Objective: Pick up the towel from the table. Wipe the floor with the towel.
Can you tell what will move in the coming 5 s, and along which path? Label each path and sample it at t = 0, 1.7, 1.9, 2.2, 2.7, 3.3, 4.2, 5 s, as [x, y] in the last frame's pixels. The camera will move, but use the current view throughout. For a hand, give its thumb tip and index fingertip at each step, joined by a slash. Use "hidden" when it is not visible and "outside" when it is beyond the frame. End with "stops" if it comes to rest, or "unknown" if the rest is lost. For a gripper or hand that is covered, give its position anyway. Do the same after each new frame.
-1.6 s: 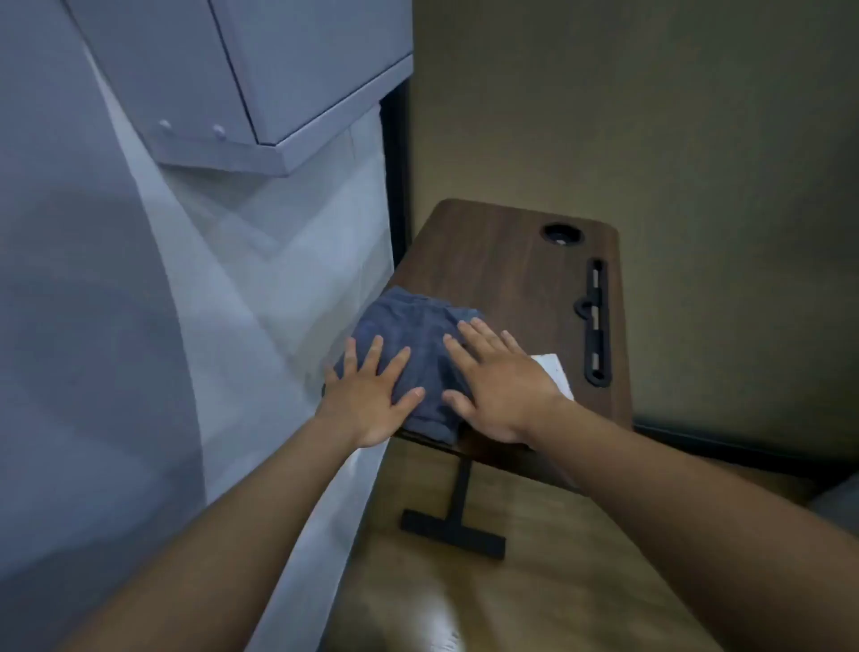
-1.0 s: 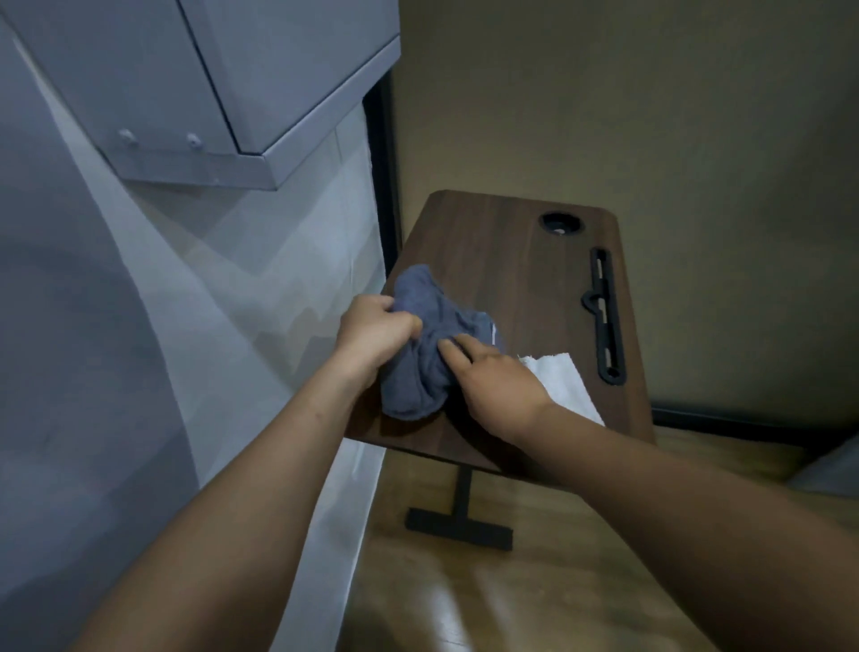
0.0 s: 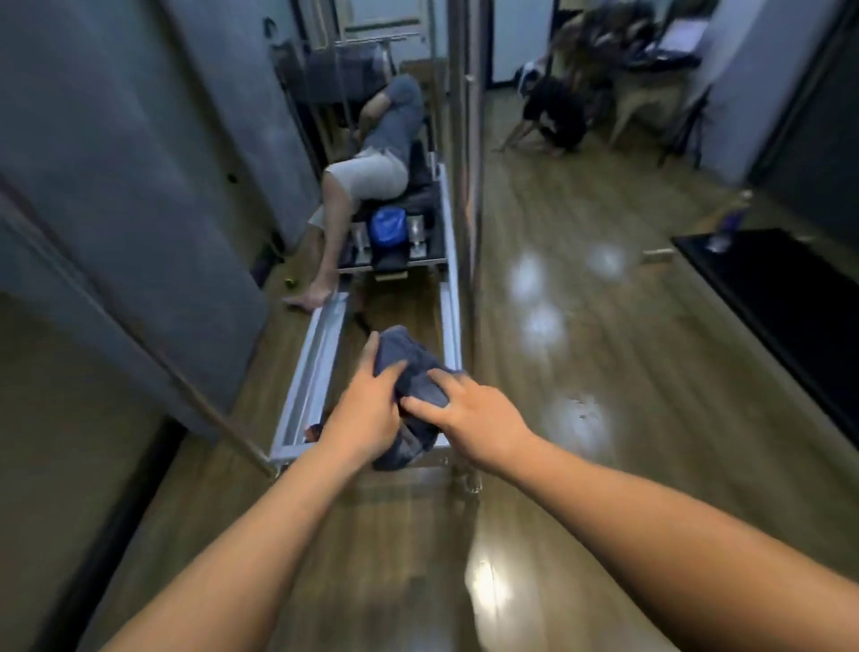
blue towel: [409, 393] [616, 380] [606, 401] [596, 425] [595, 430] [595, 432] [576, 383] [569, 362]
left hand: [394, 390]/[401, 356] [601, 380]/[604, 375] [596, 400]/[598, 396] [588, 450]/[583, 427] [596, 434]/[586, 421] [597, 438]/[586, 423] [578, 384]/[565, 372] [570, 365]/[560, 354]
right hand: [440, 420]/[402, 394] [643, 401]/[626, 392] [628, 422]/[614, 415] [626, 449]/[604, 432] [596, 435]/[592, 421] [598, 431]/[592, 419] [578, 379]/[571, 371] [570, 361]/[565, 353]

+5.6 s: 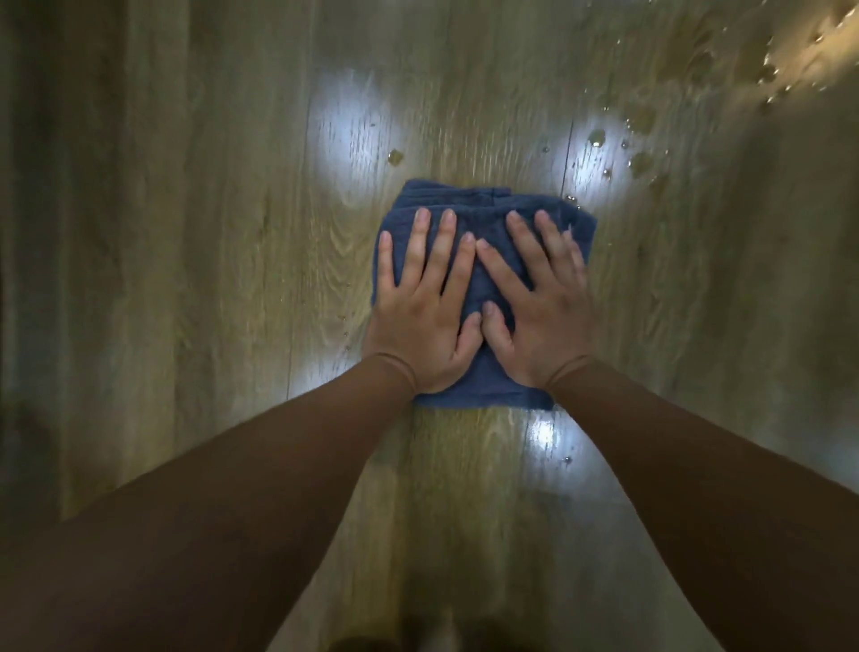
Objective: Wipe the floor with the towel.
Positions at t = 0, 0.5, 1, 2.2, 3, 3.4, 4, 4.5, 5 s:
blue towel: [481, 296] [478, 335] [439, 379] [409, 333] [487, 387] [522, 160] outside outside outside
left hand: [477, 305]/[460, 235] [472, 349]/[461, 278] [422, 387]/[416, 318] [403, 347]/[387, 278] [487, 397]/[478, 324] [526, 162]/[509, 77] outside outside [318, 13]/outside
right hand: [487, 293]/[486, 238] [489, 334]/[494, 280] [438, 376]/[439, 319] [419, 335]/[412, 285] [502, 384]/[496, 329] [544, 139]/[534, 84] outside outside outside

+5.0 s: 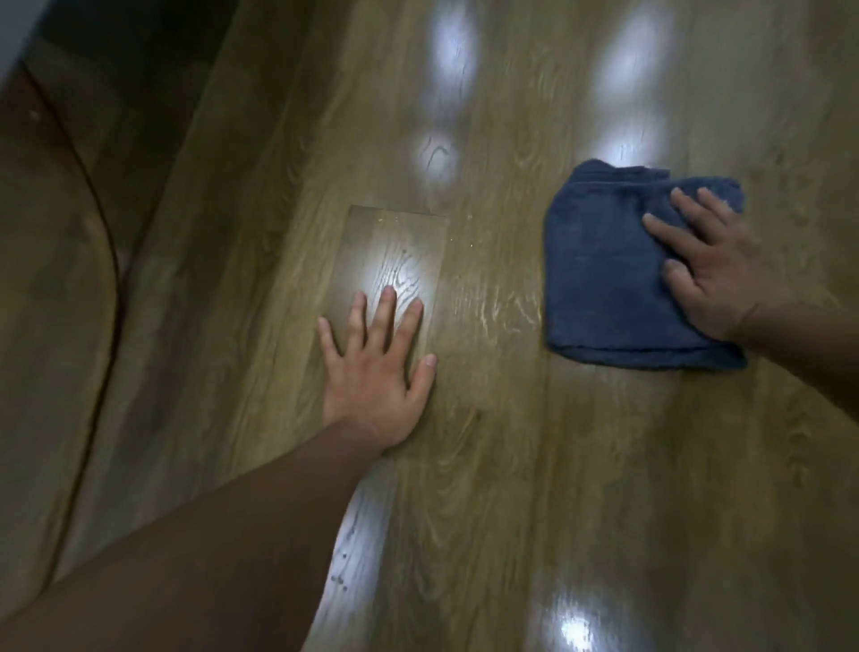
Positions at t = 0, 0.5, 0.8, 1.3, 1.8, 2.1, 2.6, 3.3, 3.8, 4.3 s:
blue towel: [642, 269] [571, 396] [570, 151] [522, 319] [455, 197] [608, 293] [640, 300] [640, 493] [677, 506] hidden
left hand: [426, 355]/[411, 302] [429, 352]/[413, 300] [429, 352]/[412, 298] [427, 354]/[413, 299] [427, 352]/[412, 296] [428, 350]/[411, 295] [430, 348]/[415, 293] [431, 348]/[416, 293] [426, 347]/[414, 300] [634, 445]/[633, 377]
right hand: [669, 258]/[656, 220] [508, 422]/[518, 360] [520, 150]/[548, 109] [470, 380]/[478, 324] [415, 235]/[426, 191] [565, 338]/[577, 289] [596, 300]/[600, 249] [577, 487]/[562, 423] [627, 504]/[616, 433] unknown

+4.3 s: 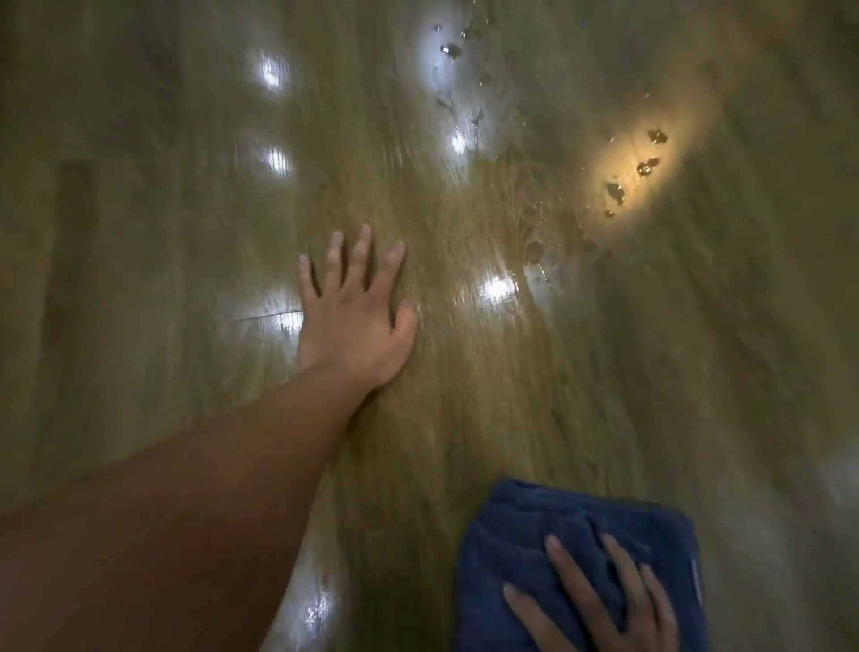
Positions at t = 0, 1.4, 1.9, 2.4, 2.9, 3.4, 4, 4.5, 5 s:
blue towel: hidden [599, 469] [520, 183] [606, 307] outside [599, 226] [659, 259] [712, 287] [633, 95]
left hand: [404, 299]/[391, 242] [408, 306]/[395, 252] [410, 297]/[395, 243] [411, 295]/[391, 248] [410, 292]/[391, 243] [414, 289]/[394, 243] [506, 280]/[469, 239] [508, 287]/[461, 240] [505, 287]/[462, 238]

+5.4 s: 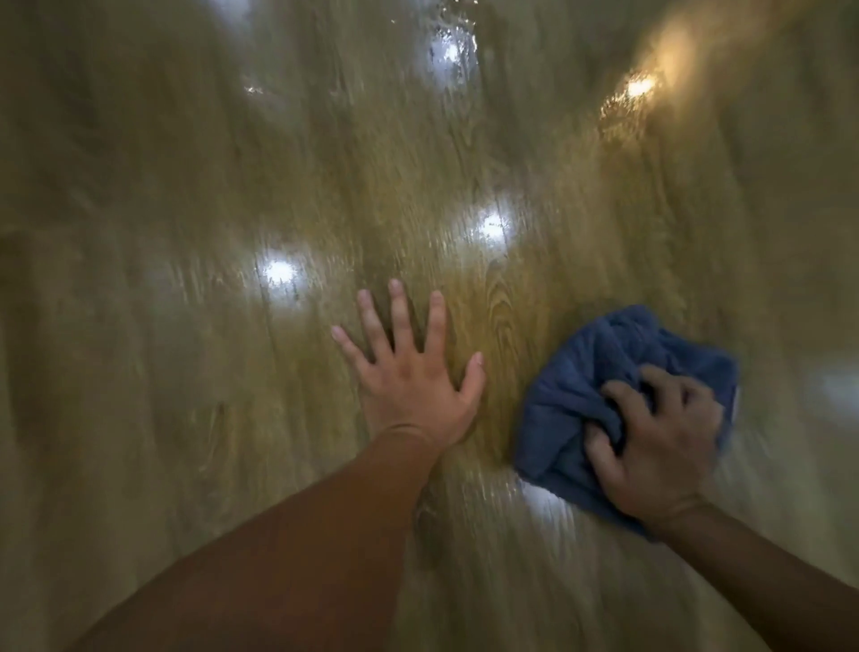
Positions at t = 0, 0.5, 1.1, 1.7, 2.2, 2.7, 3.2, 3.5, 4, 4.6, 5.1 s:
blue towel: [624, 417] [624, 232] [565, 338] [442, 47] [754, 131] [385, 122] [513, 49] [401, 64] [397, 44] [376, 18] outside
left hand: [472, 355]/[428, 298] [471, 360]/[430, 306] [491, 375]/[429, 302] [469, 362]/[427, 301] [468, 365]/[431, 308] [465, 364]/[427, 305] [477, 372]/[436, 312] [470, 358]/[431, 301] [290, 138]/[255, 98] [281, 114]/[241, 64] [281, 122]/[249, 99]
right hand: [596, 415]/[615, 389] [595, 222]/[609, 187] [536, 369]/[529, 323] [409, 51]/[414, 12] [745, 122]/[763, 94] [365, 148]/[339, 128] [478, 68]/[469, 30] [374, 79]/[358, 43] [382, 72]/[360, 42] [352, 33]/[344, 6] outside

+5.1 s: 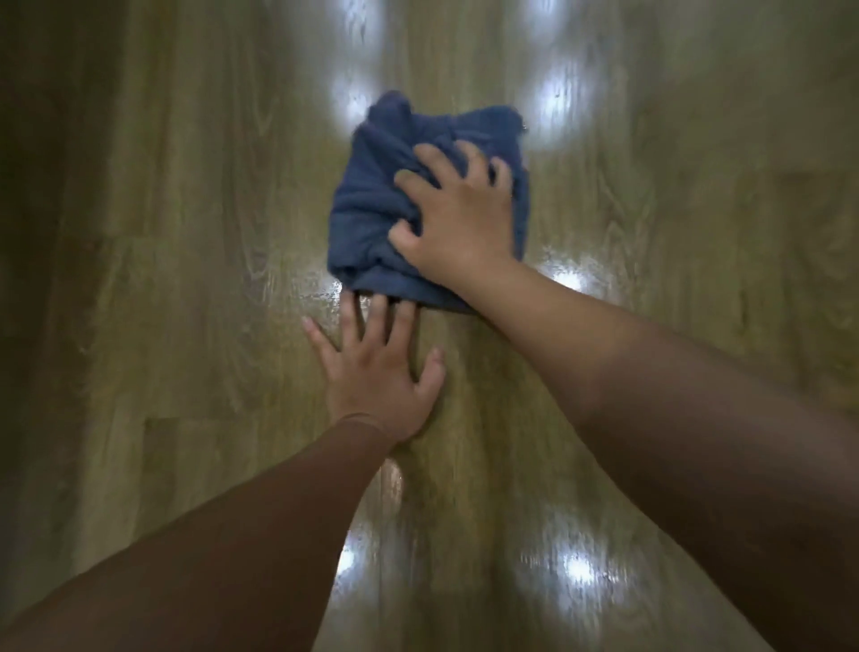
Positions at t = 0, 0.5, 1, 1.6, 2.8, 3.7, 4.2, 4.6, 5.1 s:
blue towel: [429, 204] [735, 229] [537, 194] hidden [661, 200] [796, 104] [285, 173] [325, 208] [785, 217]
left hand: [433, 349]/[403, 304] [438, 346]/[408, 283] [434, 350]/[407, 291] [434, 352]/[400, 304] [437, 352]/[411, 291] [438, 342]/[391, 285] unknown
right hand: [404, 223]/[407, 180] [684, 211]/[733, 173] [532, 218]/[528, 178] unknown

